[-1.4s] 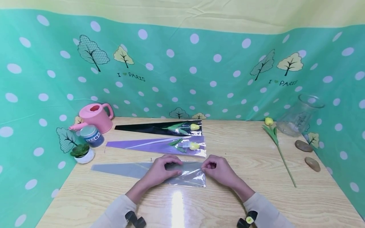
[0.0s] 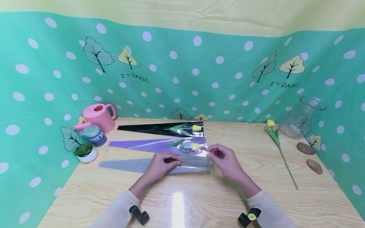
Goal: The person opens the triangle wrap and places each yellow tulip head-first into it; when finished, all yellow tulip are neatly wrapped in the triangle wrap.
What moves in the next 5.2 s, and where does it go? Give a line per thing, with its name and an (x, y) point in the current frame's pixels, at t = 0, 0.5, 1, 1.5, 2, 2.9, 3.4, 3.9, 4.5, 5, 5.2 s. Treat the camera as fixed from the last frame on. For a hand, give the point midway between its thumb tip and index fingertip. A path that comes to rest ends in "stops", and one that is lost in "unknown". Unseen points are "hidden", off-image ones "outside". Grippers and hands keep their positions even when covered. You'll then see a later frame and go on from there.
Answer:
yellow tulip with green stem: (280, 149) (280, 149) (280, 149) (280, 150) (278, 150) (257, 143) (245, 145) (231, 153) (222, 157) (218, 164) (218, 164)
right hand: (206, 154) (260, 143) (285, 149) (284, 153) (283, 153) (248, 146) (235, 149) (221, 157) (214, 161) (224, 161) (236, 160)

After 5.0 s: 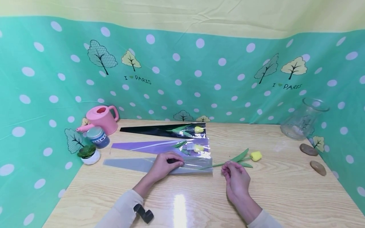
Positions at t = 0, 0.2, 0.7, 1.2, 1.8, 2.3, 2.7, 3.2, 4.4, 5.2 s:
yellow tulip with green stem: (222, 165) (222, 165) (222, 164) (221, 163) (213, 160) (207, 162) (200, 162) (198, 164) (197, 163) (188, 163)
right hand: (227, 163) (239, 161) (244, 159) (242, 157) (235, 156) (228, 159) (220, 159) (219, 160) (230, 161) (222, 162)

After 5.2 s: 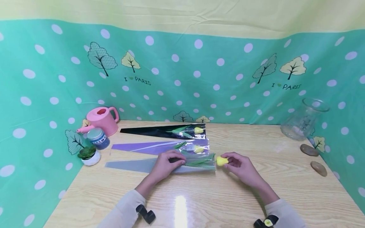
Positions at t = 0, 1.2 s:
yellow tulip with green stem: (188, 164) (174, 163)
right hand: (222, 162) (207, 164)

